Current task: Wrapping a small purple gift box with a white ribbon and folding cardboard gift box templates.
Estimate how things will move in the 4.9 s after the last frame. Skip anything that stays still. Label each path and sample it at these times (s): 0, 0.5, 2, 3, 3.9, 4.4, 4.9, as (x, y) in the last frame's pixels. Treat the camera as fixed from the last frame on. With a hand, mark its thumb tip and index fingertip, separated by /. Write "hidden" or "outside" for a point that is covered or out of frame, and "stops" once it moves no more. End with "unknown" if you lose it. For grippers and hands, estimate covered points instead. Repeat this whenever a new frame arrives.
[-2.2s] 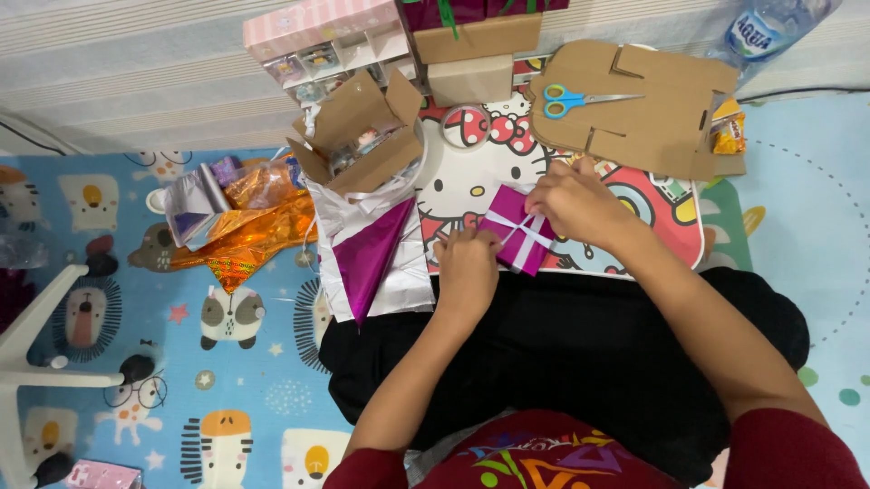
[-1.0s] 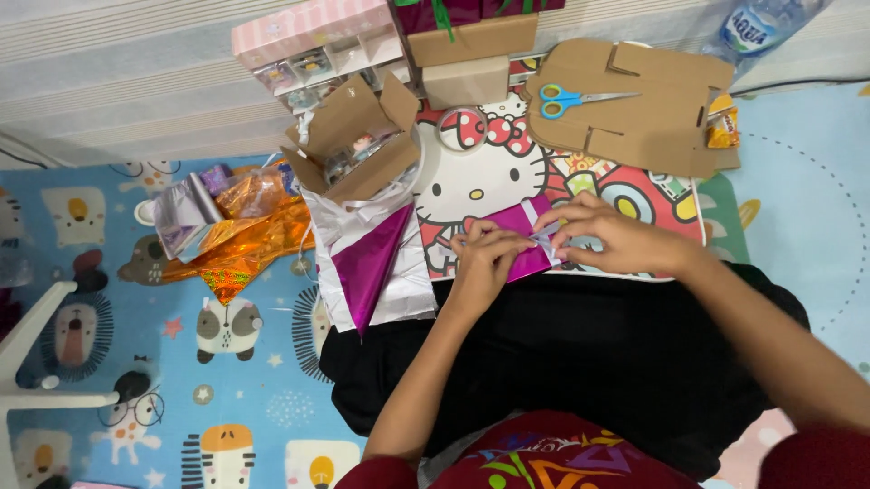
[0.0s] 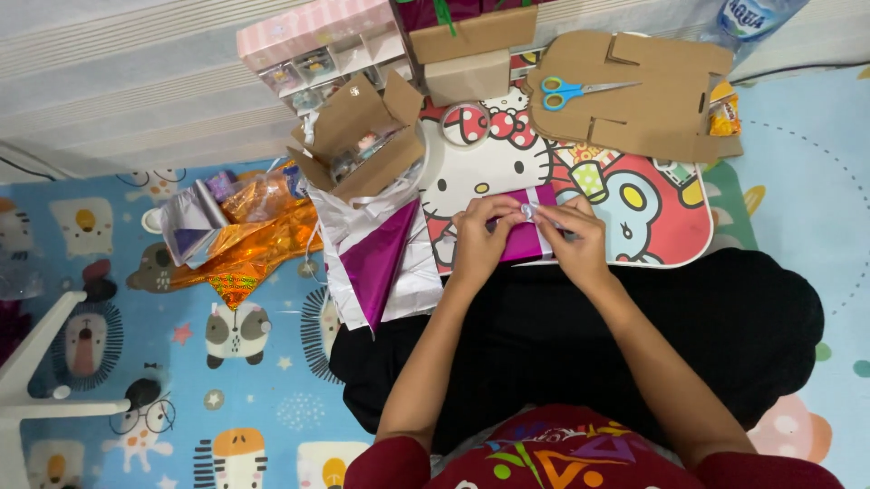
left hand: (524, 215)/(522, 208) (527, 230)/(528, 232) (534, 226)/(534, 223) (521, 223)/(522, 211) (520, 217)/(524, 216) (512, 218)/(518, 218) (516, 223)/(517, 222)
right hand: (536, 218)/(534, 207) (535, 218)/(540, 206) (537, 229)/(538, 200) (537, 220)/(533, 205) (527, 224)/(523, 201) (531, 224)/(521, 224) (524, 227)/(531, 219)

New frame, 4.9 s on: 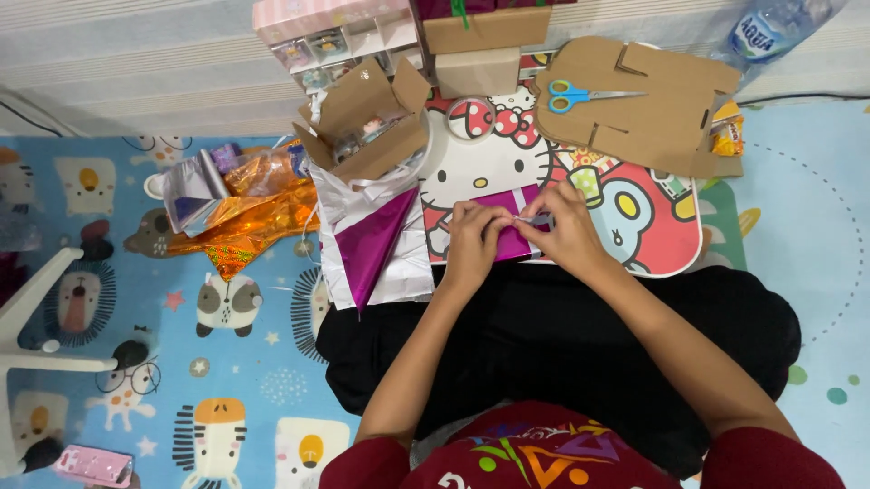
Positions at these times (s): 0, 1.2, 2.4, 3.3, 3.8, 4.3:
left hand: (512, 218)/(513, 218) (499, 229)/(499, 234) (490, 239)/(481, 214) (520, 231)/(516, 191) (521, 237)/(513, 194) (498, 219)/(477, 188)
right hand: (519, 223)/(527, 216) (524, 207)/(516, 207) (546, 204)/(541, 188) (587, 174)/(575, 166) (535, 234)/(528, 197) (560, 209)/(569, 190)

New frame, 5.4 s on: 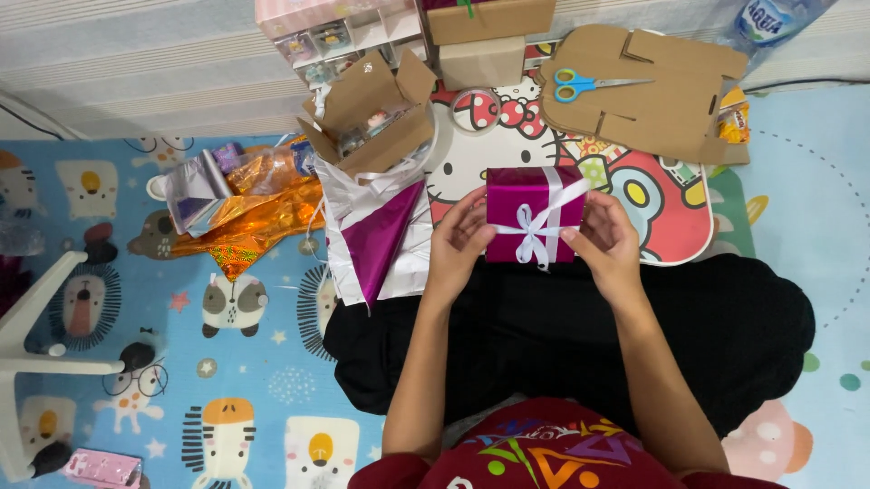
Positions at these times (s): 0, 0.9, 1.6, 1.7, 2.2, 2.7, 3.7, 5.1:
purple gift box with white ribbon: (533, 216) (542, 249) (544, 266) (544, 268) (546, 268) (529, 245) (518, 219) (494, 220)
left hand: (496, 227)/(483, 187) (507, 265)/(491, 213) (504, 274)/(495, 222) (504, 279)/(495, 224) (504, 276)/(495, 225) (487, 243)/(472, 212) (472, 236)/(478, 221) (479, 242)/(511, 234)
right hand: (559, 234)/(578, 196) (561, 292)/(578, 225) (588, 282)/(580, 225) (592, 286)/(583, 230) (594, 285)/(585, 225) (604, 250)/(605, 193) (551, 264)/(578, 223) (518, 268)/(528, 259)

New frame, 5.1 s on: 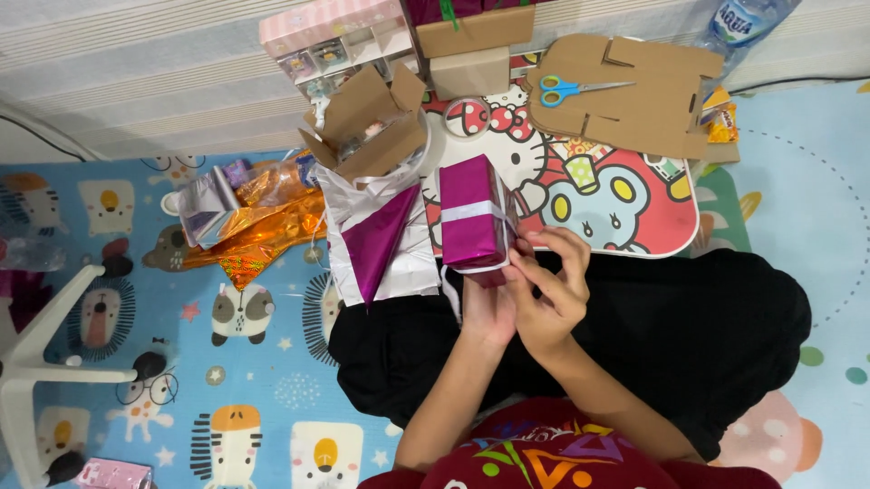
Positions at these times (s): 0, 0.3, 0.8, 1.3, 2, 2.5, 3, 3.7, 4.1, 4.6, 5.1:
purple gift box with white ribbon: (477, 217) (486, 211) (481, 196) (450, 193) (486, 177) outside outside outside outside stops
left hand: (466, 240)/(497, 232) (445, 235)/(472, 221) (459, 226)/(440, 205) (457, 202)/(429, 146) (451, 192)/(429, 141) (482, 231)/(489, 219) (493, 240)/(496, 229) (492, 239)/(496, 228) (456, 213)/(462, 204) (378, 13)/outside (398, 16)/outside
right hand: (499, 260)/(507, 251) (530, 249)/(526, 237) (530, 226)/(545, 190) (492, 209)/(505, 159) (519, 198)/(536, 140) outside outside outside outside outside outside

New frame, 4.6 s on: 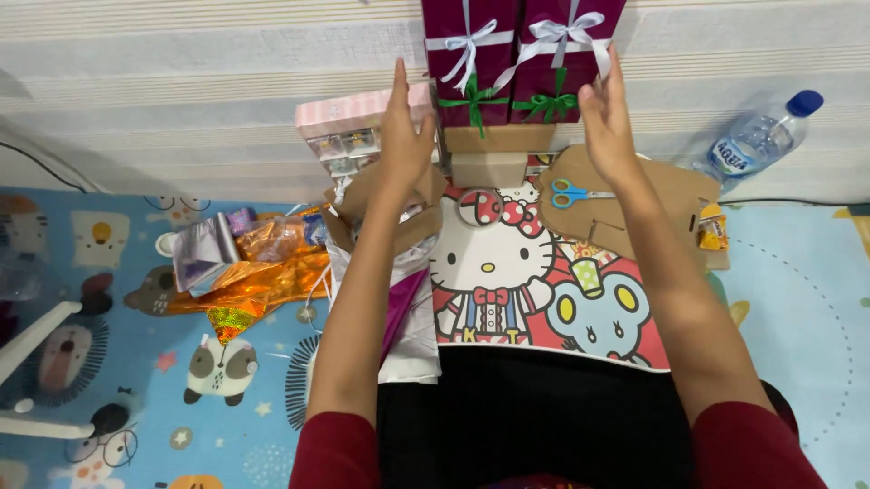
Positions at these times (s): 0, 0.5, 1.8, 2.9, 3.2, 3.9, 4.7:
left hand: (427, 114)/(396, 60) (445, 119)/(433, 55) (421, 97)/(417, 76) (431, 101)/(449, 73) (434, 100)/(452, 84) (424, 98)/(433, 86) (465, 63)/outside
right hand: (583, 90)/(609, 46) (568, 100)/(612, 51) (582, 94)/(612, 43) (558, 112)/(609, 50) (560, 115)/(609, 50) (567, 114)/(601, 52) (575, 75)/outside

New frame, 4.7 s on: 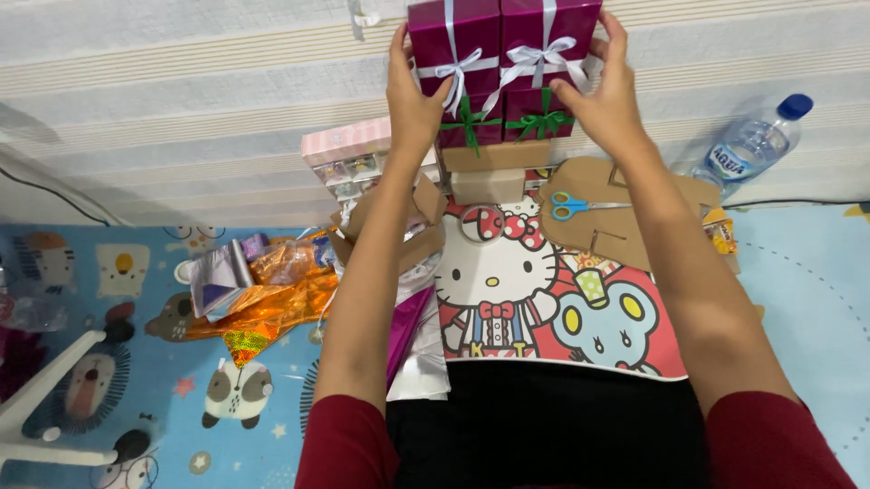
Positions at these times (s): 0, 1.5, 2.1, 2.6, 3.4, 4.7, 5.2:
purple gift box with white ribbon: (549, 43) (543, 61) stops
blue-handled scissors: (585, 205) (585, 205) (522, 216) (471, 220) stops
left hand: (452, 80)/(405, 22) (515, 312)/(521, 297) (508, 318)/(515, 316) (506, 320)/(515, 319) (509, 317)/(516, 313) (514, 319)/(519, 314) (511, 313)/(522, 314)
right hand: (560, 88)/(601, 9) (620, 204)/(617, 194) (558, 227)/(554, 220) (518, 221)/(514, 213) (708, 260)/(668, 266) (765, 210)/(719, 211) (762, 204)/(730, 206)

